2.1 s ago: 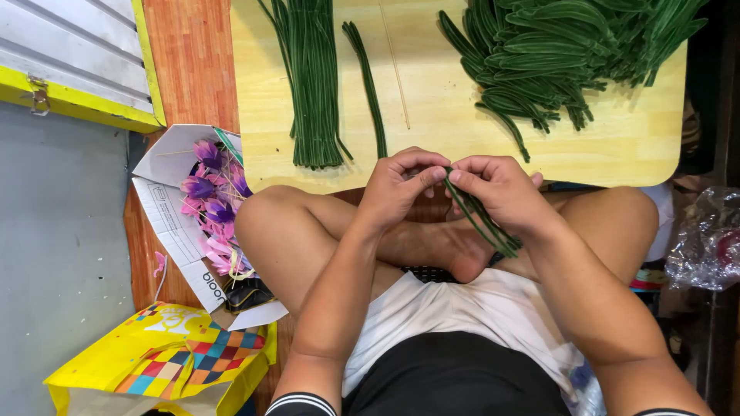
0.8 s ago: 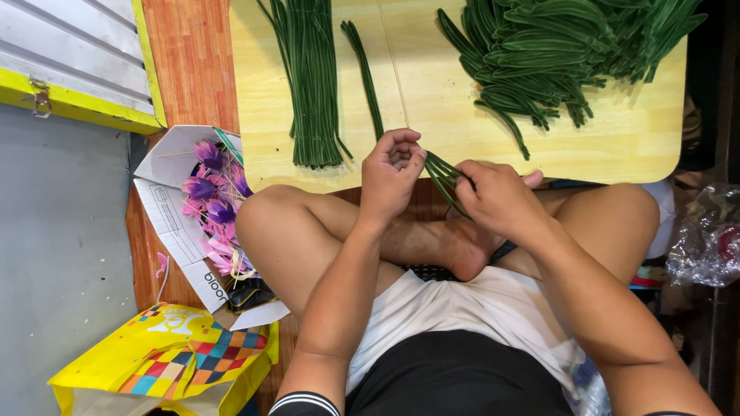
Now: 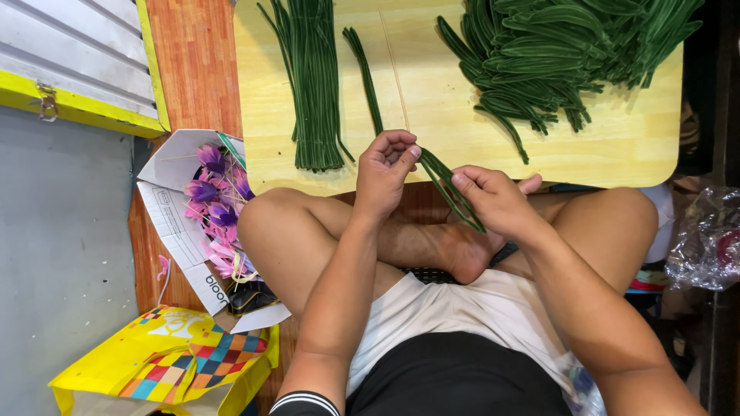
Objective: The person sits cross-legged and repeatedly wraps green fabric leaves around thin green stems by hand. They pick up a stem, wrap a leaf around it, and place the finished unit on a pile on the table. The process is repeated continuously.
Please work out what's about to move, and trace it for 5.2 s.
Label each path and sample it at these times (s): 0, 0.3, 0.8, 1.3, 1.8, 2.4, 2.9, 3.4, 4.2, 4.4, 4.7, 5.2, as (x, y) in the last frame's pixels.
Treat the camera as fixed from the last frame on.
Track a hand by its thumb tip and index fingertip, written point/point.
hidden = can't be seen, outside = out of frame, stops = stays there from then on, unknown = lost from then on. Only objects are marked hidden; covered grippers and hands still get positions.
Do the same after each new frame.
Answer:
green pipe-cleaner leaf: (449, 187) (445, 175) (437, 166) (421, 168) (431, 140) (415, 149) (397, 151) (414, 153) (435, 183) (434, 184) (432, 182) hidden
left hand: (417, 148)/(414, 138) (416, 148)/(414, 140) (405, 144)/(399, 138) (384, 139)/(366, 153) (394, 140)/(372, 121) (453, 168)/(463, 153) (438, 163)/(445, 143) (432, 167)/(438, 154) (446, 182)/(452, 188) (447, 182)/(456, 188) (448, 179)/(456, 186) (457, 192)/(456, 199)
right hand: (456, 175)/(443, 182) (453, 177)/(447, 184) (456, 177)/(452, 193) (453, 189)/(454, 209) (470, 164)/(464, 188) (465, 162)/(470, 191) (455, 163)/(454, 151) (462, 163)/(462, 161) (469, 175)/(464, 170) (475, 173)/(470, 177) (479, 174)/(473, 179) (476, 179)/(460, 182)

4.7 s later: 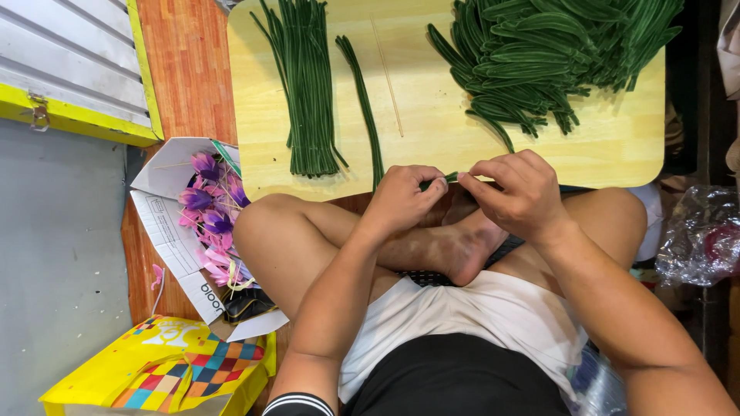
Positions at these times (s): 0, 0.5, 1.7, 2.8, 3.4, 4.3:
green pipe-cleaner leaf: (425, 184) hidden hidden (440, 99) (407, 130) (488, 91)
left hand: (440, 181)/(449, 187) (450, 193)/(450, 200) (442, 181)/(444, 187) (426, 140)/(423, 132) (432, 152)/(438, 163) (333, 109)/(338, 102)
right hand: (471, 174)/(465, 179) (468, 179)/(452, 183) (447, 177)/(454, 178) (457, 135)/(449, 133) (424, 162)/(416, 186) (523, 130)/(519, 122)

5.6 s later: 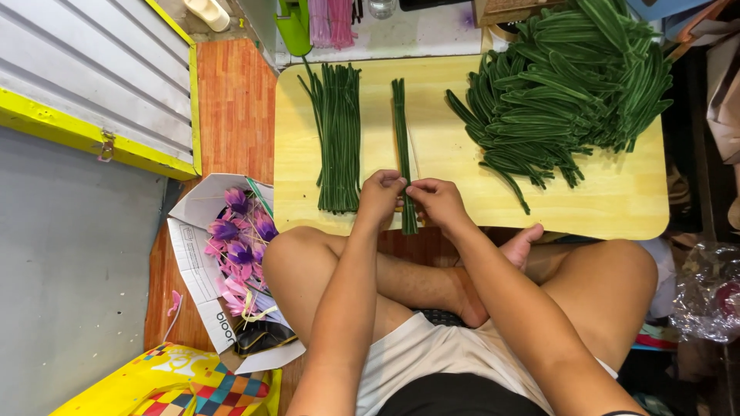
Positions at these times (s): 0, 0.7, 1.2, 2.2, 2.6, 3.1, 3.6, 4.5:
small bunch of green pipe cleaners: (404, 156) (409, 153) (415, 153) (425, 159) (439, 152) (400, 239) (396, 217) (404, 193)
single thin green pipe cleaner: hidden hidden hidden (413, 149) (394, 153) stops
left hand: (403, 179)/(399, 174) (413, 185)/(413, 181) (415, 186)/(416, 185) (424, 180)/(427, 181) (410, 172)/(388, 161) (361, 150)/(369, 162) (374, 153)/(388, 175) (397, 163)/(419, 182)
right hand: (408, 189)/(409, 186) (417, 191)/(416, 191) (420, 193)/(421, 190) (430, 187)/(430, 191) (444, 185)/(447, 183) (421, 261)/(404, 261) (414, 264)/(404, 262) (411, 216)/(406, 234)

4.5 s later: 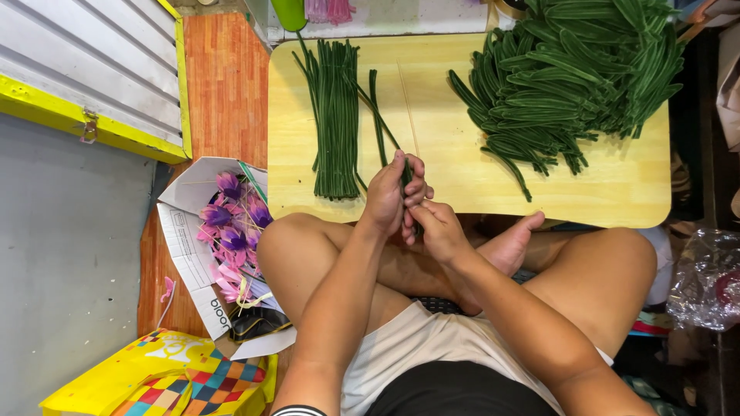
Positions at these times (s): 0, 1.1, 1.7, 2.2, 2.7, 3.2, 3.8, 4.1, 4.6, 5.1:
small bunch of green pipe cleaners: (407, 185) (391, 199) (393, 198) (422, 165) (431, 164) (433, 162) (437, 160) (445, 162) (447, 197) (444, 185)
left hand: (397, 150)/(420, 171) (360, 136)/(369, 167) (367, 140)/(374, 167) (421, 162)/(413, 155) (437, 186)/(433, 185) (437, 190)/(433, 189) (435, 181)/(423, 166) (442, 185)/(443, 177) (438, 180)/(446, 168) (439, 181)/(437, 166)
right hand: (411, 205)/(405, 225) (417, 217)/(408, 205) (404, 227)/(398, 217) (435, 203)/(434, 197) (450, 194)/(449, 193) (447, 194)/(450, 190) (447, 189)/(455, 174) (451, 190)/(455, 183) (454, 189)/(453, 190) (445, 192)/(450, 187)

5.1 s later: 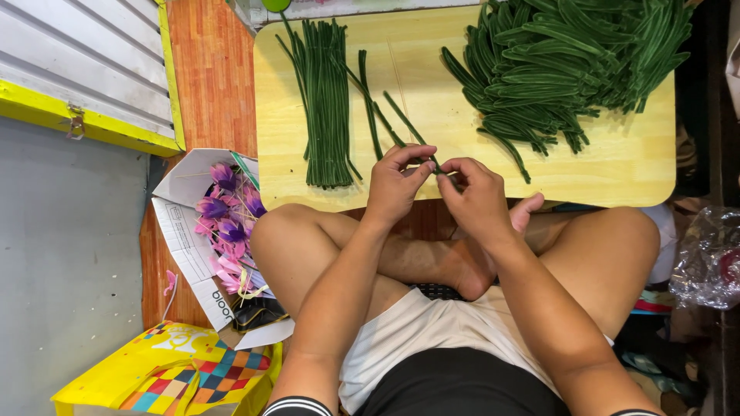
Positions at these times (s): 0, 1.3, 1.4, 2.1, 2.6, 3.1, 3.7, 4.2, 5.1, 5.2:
small bunch of green pipe cleaners: (438, 169) (459, 191) (459, 191) (444, 187) (491, 216) (452, 189) (460, 192) (449, 194) (466, 213) (467, 210)
left hand: (433, 165)/(431, 149) (439, 181)/(450, 168) (443, 182)/(453, 173) (446, 190)/(450, 177) (455, 203)/(461, 202) (454, 196)/(446, 198) (441, 179)/(439, 183) (429, 163)/(434, 168) (442, 177)/(443, 177) (441, 173)/(442, 174)
right hand: (440, 177)/(445, 171) (456, 187)/(455, 191) (454, 186)/(453, 191) (450, 195)/(462, 205) (467, 204)/(467, 213) (458, 201)/(460, 208) (459, 180)/(459, 176) (446, 175)/(447, 171) (448, 195)/(445, 188) (451, 196)/(449, 187)

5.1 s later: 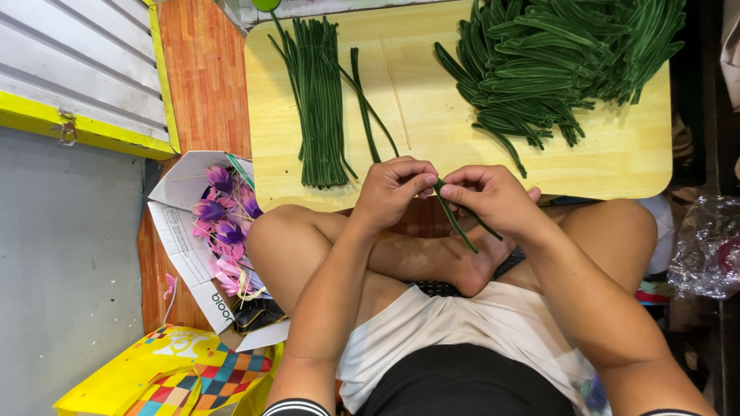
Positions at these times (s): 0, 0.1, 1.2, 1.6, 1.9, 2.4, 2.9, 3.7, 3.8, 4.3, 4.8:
small bunch of green pipe cleaners: (460, 210) (461, 207) (431, 173) (431, 170) (424, 170) (435, 141) (423, 130) (413, 134) (414, 140) (418, 189) (426, 191)
left hand: (435, 175)/(436, 175) (434, 171)/(435, 172) (402, 146)/(403, 142) (400, 147)/(395, 135) (391, 143)/(382, 141) (409, 148)/(398, 137) (442, 186)/(456, 152) (425, 184)/(448, 140) (443, 183)/(446, 145) (433, 184)/(432, 191) (435, 187)/(434, 195)
right hand: (442, 193)/(439, 185) (445, 193)/(443, 184) (444, 185)/(442, 190) (459, 189)/(455, 198) (457, 186)/(456, 208) (468, 163)/(459, 179) (460, 155)/(456, 181) (457, 146)/(457, 145) (459, 145)/(457, 148) (439, 184)/(437, 180) (450, 188)/(448, 176)

